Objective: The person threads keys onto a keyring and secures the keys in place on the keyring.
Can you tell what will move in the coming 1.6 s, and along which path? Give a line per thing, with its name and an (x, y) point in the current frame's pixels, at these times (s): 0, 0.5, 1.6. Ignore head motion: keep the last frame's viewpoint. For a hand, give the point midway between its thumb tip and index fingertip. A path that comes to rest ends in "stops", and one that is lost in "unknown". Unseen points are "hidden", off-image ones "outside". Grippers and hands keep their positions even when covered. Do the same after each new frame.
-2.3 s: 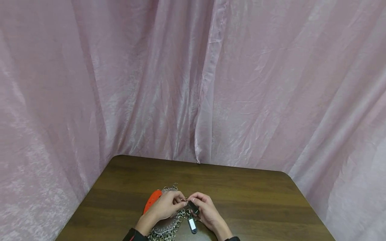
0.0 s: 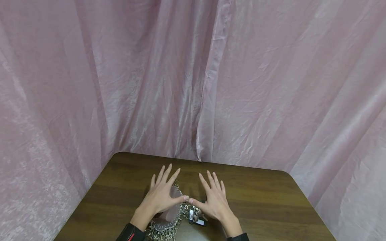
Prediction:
left hand: (182, 181) (184, 179) (177, 218)
right hand: (193, 185) (188, 194) outside

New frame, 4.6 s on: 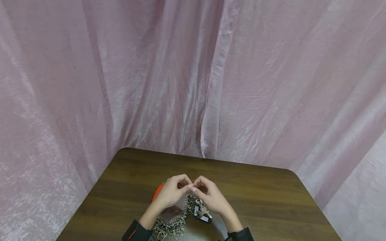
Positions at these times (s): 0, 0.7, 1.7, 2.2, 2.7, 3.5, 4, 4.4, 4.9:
bunch of keys with black label tags: (202, 210) (202, 208) (201, 211) (198, 209) (195, 206) stops
left hand: (191, 185) (189, 190) (186, 211) (183, 204) (183, 205) (185, 191) stops
right hand: (190, 187) (191, 191) (196, 193) (191, 195) (189, 196) stops

